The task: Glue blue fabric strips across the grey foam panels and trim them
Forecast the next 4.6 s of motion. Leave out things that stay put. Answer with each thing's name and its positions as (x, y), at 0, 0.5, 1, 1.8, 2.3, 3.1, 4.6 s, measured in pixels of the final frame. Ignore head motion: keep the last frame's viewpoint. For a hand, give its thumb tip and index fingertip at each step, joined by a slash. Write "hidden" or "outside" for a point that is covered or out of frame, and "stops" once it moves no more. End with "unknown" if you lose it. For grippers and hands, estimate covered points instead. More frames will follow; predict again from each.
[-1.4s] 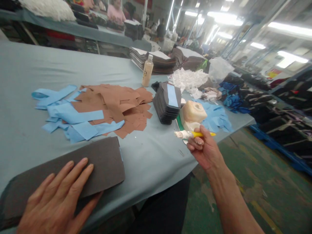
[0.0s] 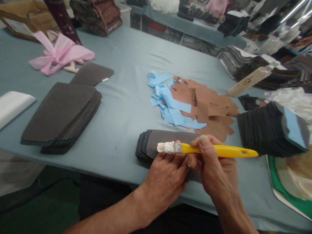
yellow-handled glue brush: (207, 150) (190, 140) (186, 143) (183, 136) (186, 149) (191, 145) (237, 148)
left hand: (189, 174)/(192, 155) (190, 171)/(192, 153) (189, 170)/(192, 153) (188, 170)/(190, 156) (185, 168)/(197, 153) (189, 173)/(192, 154) (189, 174)/(193, 156)
right hand: (199, 134)/(192, 148) (180, 127)/(178, 141) (173, 128)/(175, 143) (171, 121)/(174, 137) (172, 135)/(176, 155) (173, 135)/(176, 144) (228, 130)/(218, 143)

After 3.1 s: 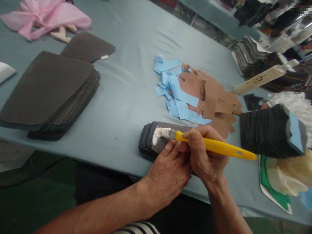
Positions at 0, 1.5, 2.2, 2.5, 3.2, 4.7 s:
yellow-handled glue brush: (205, 143) (262, 151) (277, 161) (281, 161) (279, 165) (290, 173)
right hand: (186, 130)/(186, 139) (256, 131)/(236, 143) (293, 148)/(261, 153) (297, 149)/(263, 153) (292, 153)/(261, 159) (298, 158)/(262, 163)

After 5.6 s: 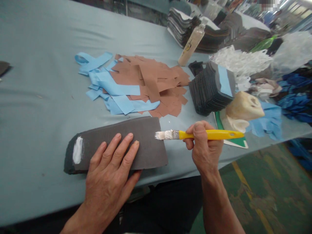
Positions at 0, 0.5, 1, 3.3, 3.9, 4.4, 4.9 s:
yellow-handled glue brush: (199, 135) (207, 135) (215, 139) hidden hidden (171, 158) (175, 164)
blue fabric strip: (116, 88) (116, 88) (116, 88) (82, 58) hidden hidden (76, 184)
left hand: (139, 162)/(139, 143) (138, 162)/(138, 143) (137, 162)/(138, 144) (81, 54)/(82, 55) unknown
right hand: (196, 121)/(187, 135) (201, 120)/(191, 134) (218, 124)/(202, 137) unknown

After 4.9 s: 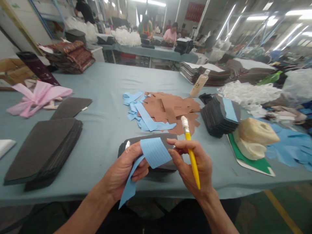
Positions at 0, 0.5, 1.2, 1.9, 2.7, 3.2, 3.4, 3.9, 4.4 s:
yellow-handled glue brush: (191, 152) (195, 156) (253, 206) (230, 203) (249, 204) (210, 199) (199, 196) (184, 177) (160, 158)
blue fabric strip: (146, 153) (159, 156) (186, 165) (192, 186) (208, 209) (180, 190) (169, 188) (159, 185) (142, 171)
left hand: (152, 142)/(145, 157) (165, 149)/(160, 154) (206, 160)/(195, 164) (210, 183)/(205, 184) (186, 198)/(192, 175) (182, 188)/(177, 197) (180, 186)/(172, 195) (158, 176)/(153, 184) (143, 168)/(143, 174)
right hand: (170, 148)/(174, 147) (171, 155)/(181, 153) (191, 184)/(204, 205) (204, 202)/(198, 215) (211, 204)/(223, 214) (187, 197)/(194, 205) (180, 191)/(189, 193) (166, 175)/(170, 176) (146, 160)/(150, 160)

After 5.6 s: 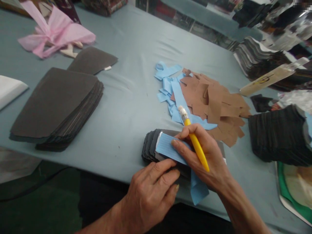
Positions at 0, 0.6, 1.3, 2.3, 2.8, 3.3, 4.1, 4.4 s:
yellow-handled glue brush: (194, 139) (189, 138) stops
left hand: (173, 180)/(181, 174) (173, 178)/(180, 173) (173, 181)/(180, 176) (157, 146)/(162, 138) (161, 144)/(164, 139) stops

